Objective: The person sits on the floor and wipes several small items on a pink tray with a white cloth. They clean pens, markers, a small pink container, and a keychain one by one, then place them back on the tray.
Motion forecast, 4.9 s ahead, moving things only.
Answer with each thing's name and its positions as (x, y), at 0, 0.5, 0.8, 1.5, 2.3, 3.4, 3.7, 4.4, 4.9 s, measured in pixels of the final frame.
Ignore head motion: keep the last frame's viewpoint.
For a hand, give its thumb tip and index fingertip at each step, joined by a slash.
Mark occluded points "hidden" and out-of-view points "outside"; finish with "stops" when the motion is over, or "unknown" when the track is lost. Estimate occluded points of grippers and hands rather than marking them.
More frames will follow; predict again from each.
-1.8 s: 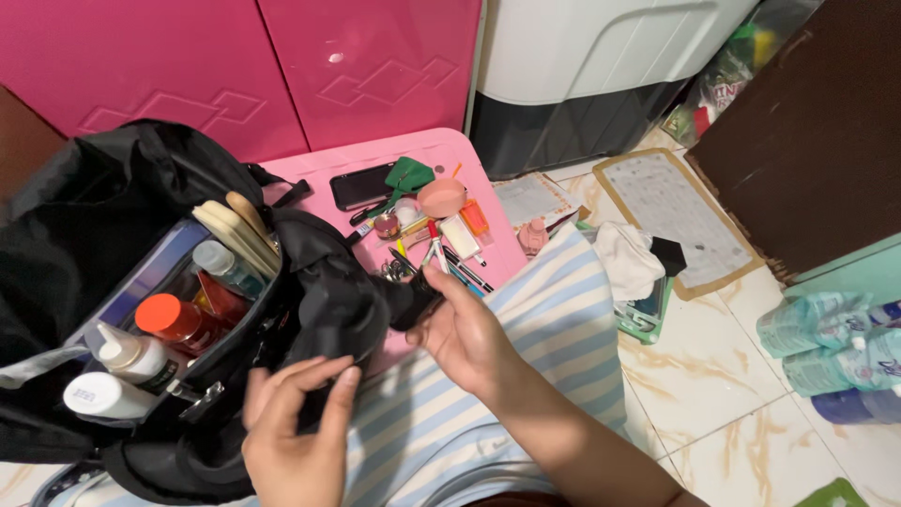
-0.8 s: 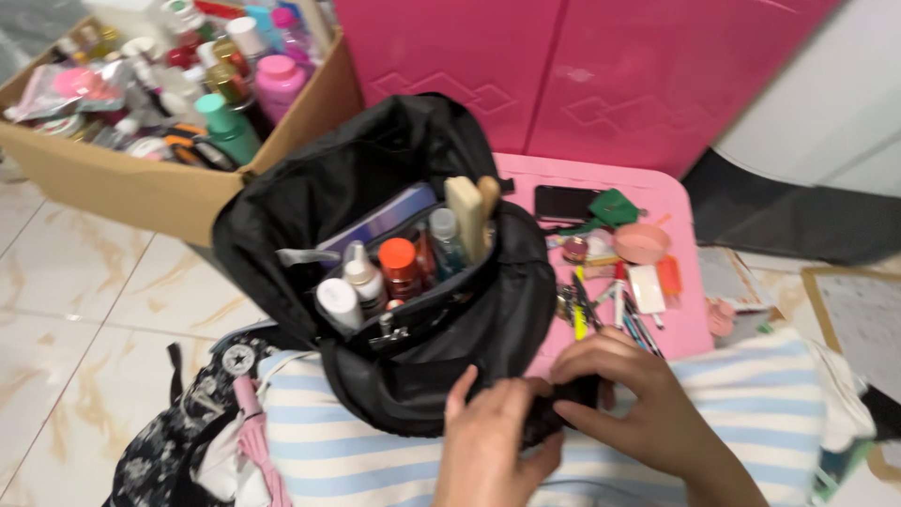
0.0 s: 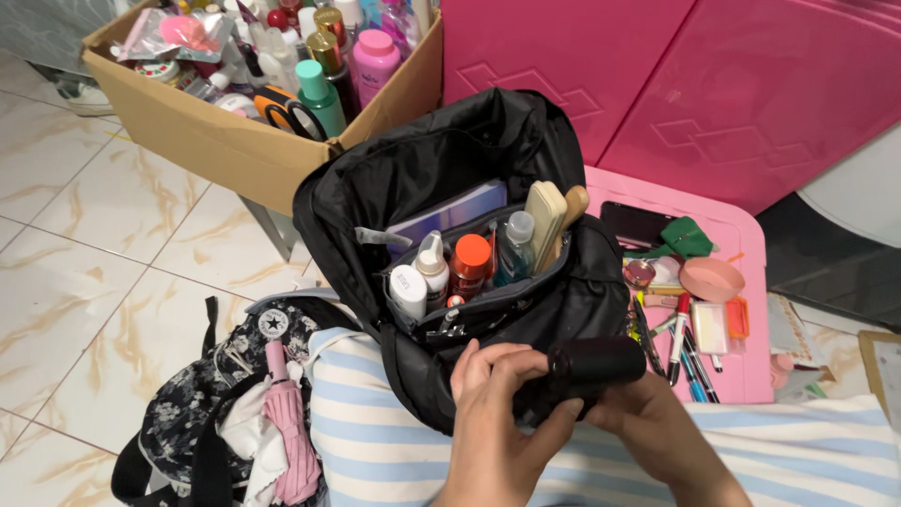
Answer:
black backpack: (462, 256) (462, 256) (462, 256) (455, 252) (441, 253) (430, 250) (431, 248) (423, 247) (423, 247)
small black case: (588, 366) (626, 406) (648, 315) (512, 269) (496, 283) hidden hidden hidden hidden
black pen: hidden hidden hidden hidden (651, 343) (651, 343) (651, 343) (681, 382) (579, 324)
left hand: (574, 412)/(543, 365) (601, 443)/(582, 399) (526, 364)/(504, 327) (470, 356)/(474, 333) (462, 315)/(448, 311) (497, 308)/(521, 274) (492, 307)/(517, 273) (699, 432)/(687, 394) (589, 396)/(581, 384)
right hand: (593, 418)/(581, 374) (617, 449)/(613, 383) (628, 332)/(647, 287) (515, 283)/(507, 254) (501, 335)/(508, 326) (624, 338)/(615, 316) (653, 375)/(661, 363) (770, 376)/(754, 364) (874, 347)/(868, 341)

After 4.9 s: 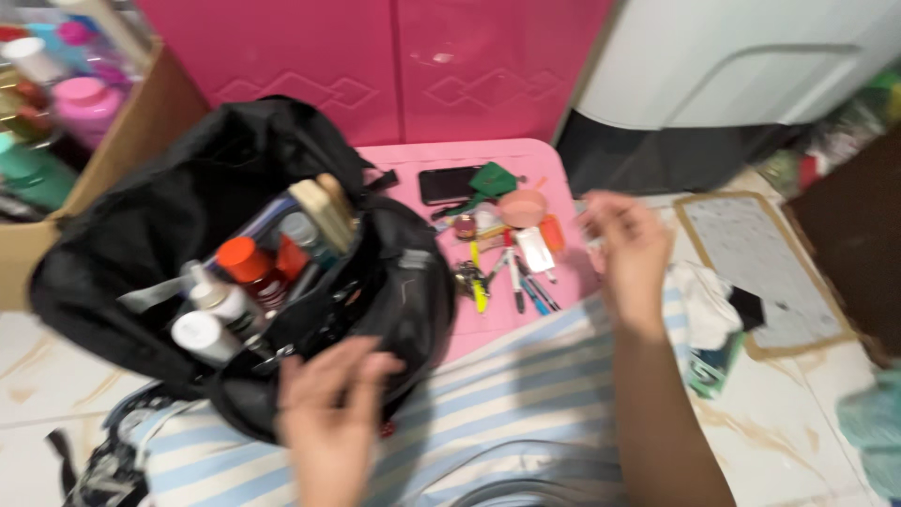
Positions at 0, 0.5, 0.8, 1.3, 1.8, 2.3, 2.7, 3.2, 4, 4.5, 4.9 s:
black backpack: (246, 268) (246, 268) (246, 268) (246, 268) (246, 268) (246, 268) (246, 268) (246, 268) (246, 268) (235, 268) (197, 265)
black pen: (378, 297) (277, 288) (295, 268) (332, 226) (540, 281) (510, 333) (512, 315) (511, 295) (511, 283) (606, 219) (616, 222)
white cloth: (707, 304) (707, 304) (695, 282) (710, 286) (563, 371) (542, 353) (551, 334) (501, 392) (524, 350) (601, 299) (620, 302)
left hand: (381, 362)/(377, 354) (314, 340)/(304, 326) (315, 329)/(304, 316) (334, 329)/(318, 312) (515, 370)/(503, 353) (493, 403)/(485, 386) (488, 391)/(491, 386) (470, 398)/(469, 392) (483, 350)/(481, 307) (384, 376)/(404, 321) (322, 344)/(349, 289)
right hand: (594, 214)/(591, 211) (747, 264)/(741, 269) (686, 300)/(695, 305) (746, 266)/(753, 263) (587, 349)/(602, 339) (534, 322)/(562, 299) (550, 317)/(588, 288) (505, 349)/(535, 305) (511, 312)/(530, 288) (602, 247)/(627, 230) (612, 247)/(637, 228)

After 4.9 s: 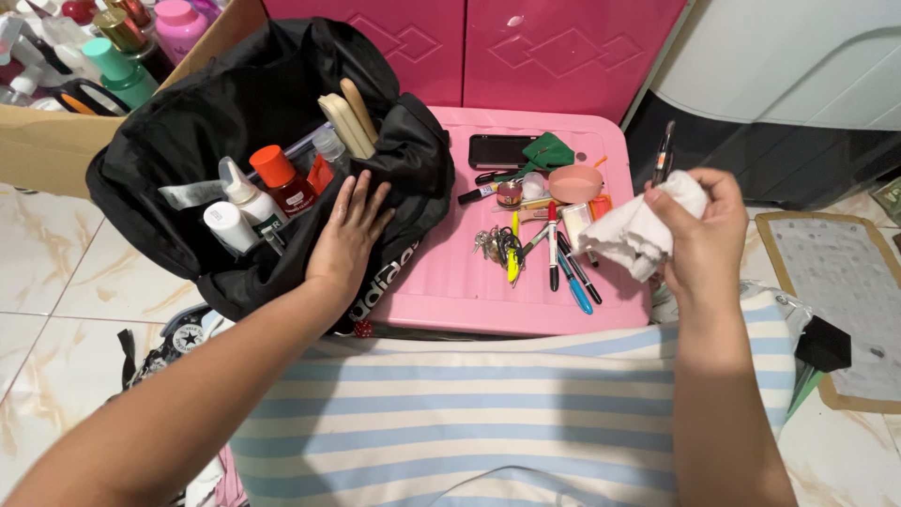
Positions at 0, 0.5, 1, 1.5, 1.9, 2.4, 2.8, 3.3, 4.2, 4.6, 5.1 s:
black backpack: (275, 176) (280, 182) (293, 185) stops
black pen: (660, 166) (623, 207) (578, 255) (546, 223) (541, 248) (535, 279) stops
white cloth: (642, 228) (615, 264) (572, 313) (635, 303) (680, 280) (686, 278) (699, 271) (702, 273) (699, 269) (607, 243) (646, 235)
keychain with dark cord: (497, 245) (497, 245) (497, 245) (497, 245) (497, 245) (497, 245) (497, 249) (487, 132) (465, 136) stops
marker with black cap: (479, 193) (479, 193) (479, 193) (479, 193) (479, 193) (479, 193) (479, 193) (479, 193) (553, 200) (597, 204) (625, 278)
left hand: (361, 250)/(393, 206) (415, 240)/(413, 206) (564, 220)/(549, 200) (517, 199)/(497, 174) (490, 261)/(489, 236) (515, 217)/(519, 209) (501, 238)/(507, 212) (480, 71)/(458, 30) (519, 208)/(501, 202) (600, 256)/(591, 230) (610, 292)/(624, 301)
right hand: (652, 192)/(683, 175) (645, 220)/(660, 198) (563, 284)/(572, 261) (644, 266)/(650, 241) (703, 242)/(712, 226) (719, 238)/(726, 223) (729, 232)/(735, 219) (730, 234)/(737, 223) (734, 228)/(728, 219) (607, 249)/(610, 221) (682, 220)/(686, 193)

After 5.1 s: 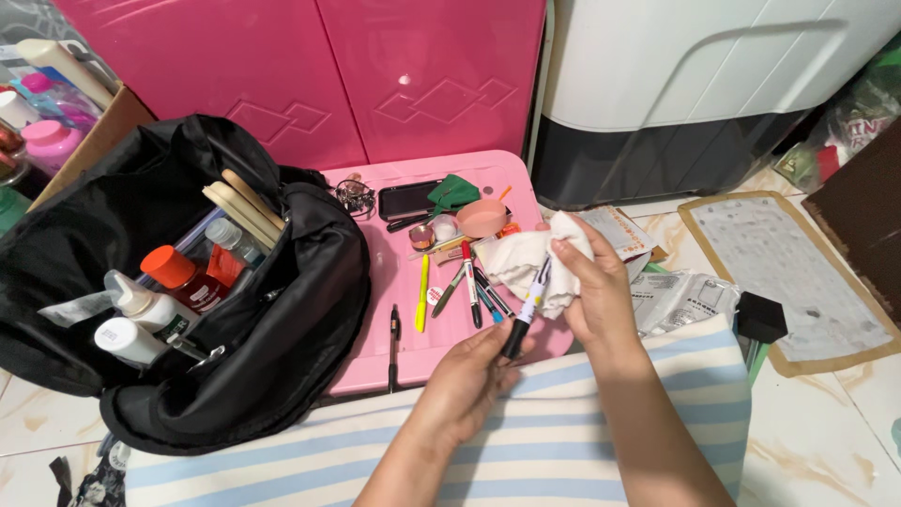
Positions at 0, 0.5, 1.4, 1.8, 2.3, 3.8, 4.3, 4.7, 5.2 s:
white cloth: (535, 263) (539, 259) (497, 308) (493, 311) (521, 300) (521, 268) (519, 266) (483, 286) (486, 310)
marker with black cap: (528, 307) (539, 303) (485, 278) (466, 257) (488, 307) (379, 323) stops
olive green pen: (449, 290) (449, 290) hidden hidden hidden (457, 279) (511, 299) (499, 275) (483, 303)
left hand: (510, 327)/(528, 331) (529, 350)/(524, 344) (482, 254)/(480, 244) (454, 254)/(455, 241) (482, 314)/(481, 294) (443, 328)/(441, 330) (491, 354)/(485, 353) (483, 316)/(503, 326) (471, 262)/(467, 250)
right hand: (561, 244)/(561, 217) (568, 239)/(569, 215) (494, 303)/(497, 265) (510, 280)/(506, 255) (507, 282)/(510, 260) (535, 250)/(538, 224) (536, 250)/(541, 224) (502, 277)/(511, 248) (487, 303)/(488, 273)

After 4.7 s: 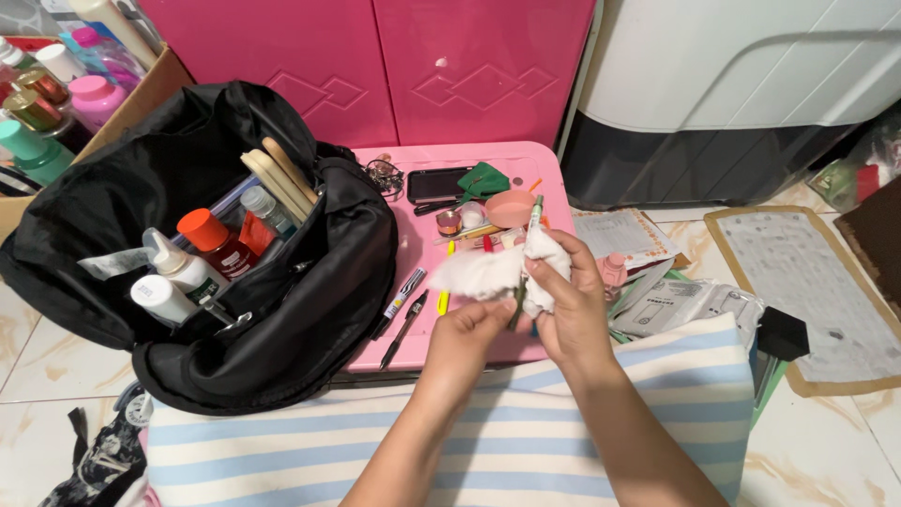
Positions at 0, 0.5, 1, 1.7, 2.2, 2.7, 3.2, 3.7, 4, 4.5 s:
white cloth: (510, 270) (512, 294) (502, 303) (499, 306) (514, 299) (525, 277) (549, 137) (491, 175) stops
olive green pen: (528, 261) (509, 287) (503, 283) (469, 218) (233, 272) (281, 263) (316, 280) (323, 314) (342, 318) (369, 314)
left hand: (513, 299)/(530, 311) (505, 244)/(499, 232) (493, 229)/(484, 226) (454, 168)/(441, 164) (203, 224)/(178, 208) (256, 229)/(229, 217) (300, 249)/(277, 232) (322, 278)/(301, 251) (10, 394)/outside outside
right hand: (533, 262)/(545, 233) (515, 287)/(519, 256) (514, 292)/(515, 256) (513, 291)/(517, 261) (516, 280)/(517, 255) (529, 257)/(535, 235) (545, 122)/(552, 98) (326, 298)/(323, 259) (339, 303)/(332, 266) (370, 303)/(376, 280)

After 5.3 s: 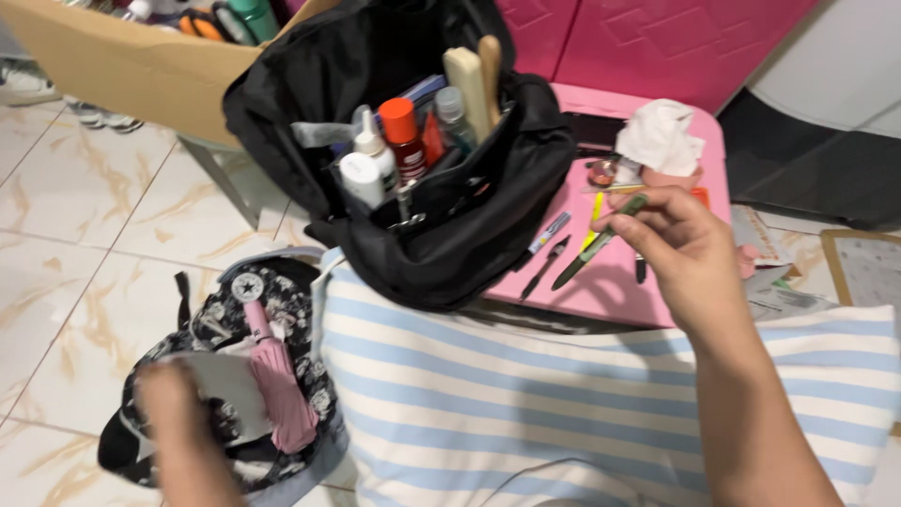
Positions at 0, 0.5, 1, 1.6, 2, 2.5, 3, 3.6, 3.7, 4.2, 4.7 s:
white cloth: (218, 392) (409, 272) (648, 311) (628, 316) (625, 317) (621, 314) (646, 400) (610, 374) stops
olive green pen: (597, 244) (668, 244) (722, 235) (755, 236) (752, 232) (748, 231) (764, 238) (649, 230) (567, 159) (429, 169) (425, 171)
left hand: (182, 344)/(175, 365) (435, 371)/(392, 330) (749, 256)/(718, 230) (719, 294)/(695, 274) (708, 291)/(676, 282) (697, 286)/(669, 279) (677, 330)/(655, 318) (645, 185)/(636, 171) (554, 119)/(542, 103) (427, 151)/(424, 138) (424, 147)/(418, 139)
right hand: (621, 224)/(623, 206) (694, 217)/(695, 188) (725, 235)/(729, 211) (784, 209)/(789, 196) (791, 212)/(781, 188) (788, 207)/(782, 192) (834, 201)/(829, 176) (667, 264)/(682, 205) (674, 252)/(687, 200) (659, 250)/(662, 209) (661, 248)/(661, 213)

